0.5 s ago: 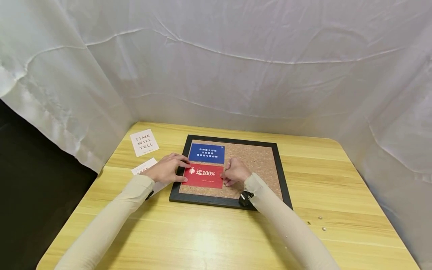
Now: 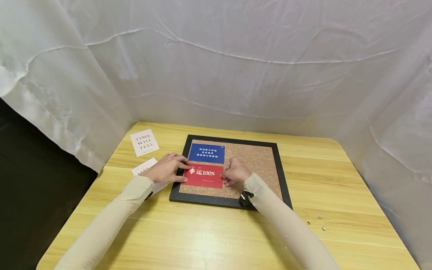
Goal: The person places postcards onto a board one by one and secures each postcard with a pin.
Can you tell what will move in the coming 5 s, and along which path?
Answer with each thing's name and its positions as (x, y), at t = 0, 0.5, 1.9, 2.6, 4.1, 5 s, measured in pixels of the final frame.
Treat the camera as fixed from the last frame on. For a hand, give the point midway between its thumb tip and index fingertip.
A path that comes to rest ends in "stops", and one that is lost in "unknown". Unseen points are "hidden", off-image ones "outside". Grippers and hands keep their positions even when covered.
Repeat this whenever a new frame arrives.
small metal pin: (320, 218) (320, 218) (320, 218) (320, 218) (317, 220) (311, 210)
right hand: (225, 174) (226, 172) (279, 178) (309, 198) (316, 219) (313, 210)

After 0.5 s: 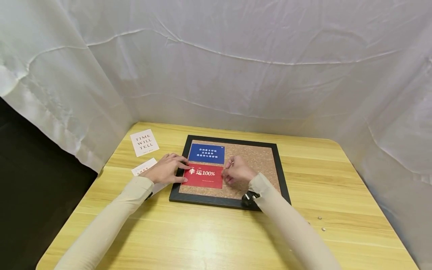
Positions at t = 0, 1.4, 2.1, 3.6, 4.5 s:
small metal pin: (319, 218) (319, 218) (319, 218) (316, 220) (311, 210)
right hand: (226, 172) (279, 179) (308, 198) (316, 219) (312, 210)

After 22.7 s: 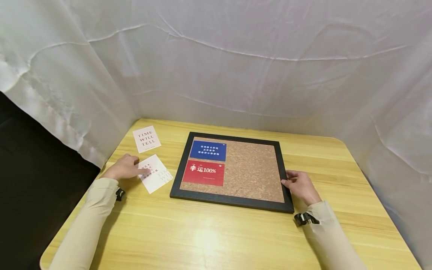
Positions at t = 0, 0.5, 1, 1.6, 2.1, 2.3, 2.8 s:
white postcard with red Chinese text: (154, 174) (154, 174) (151, 172) (150, 168) (151, 162) (156, 158) (173, 153)
left hand: (145, 170) (146, 168) (143, 165) (140, 157) (141, 150) (147, 146) (162, 140)

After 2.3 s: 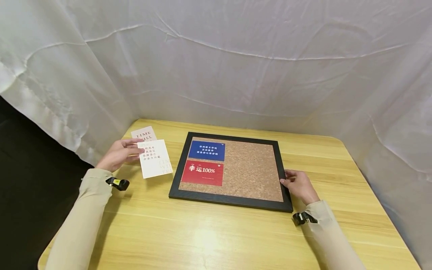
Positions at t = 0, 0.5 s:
white postcard with red Chinese text: (155, 158) (171, 153)
left hand: (145, 146) (161, 140)

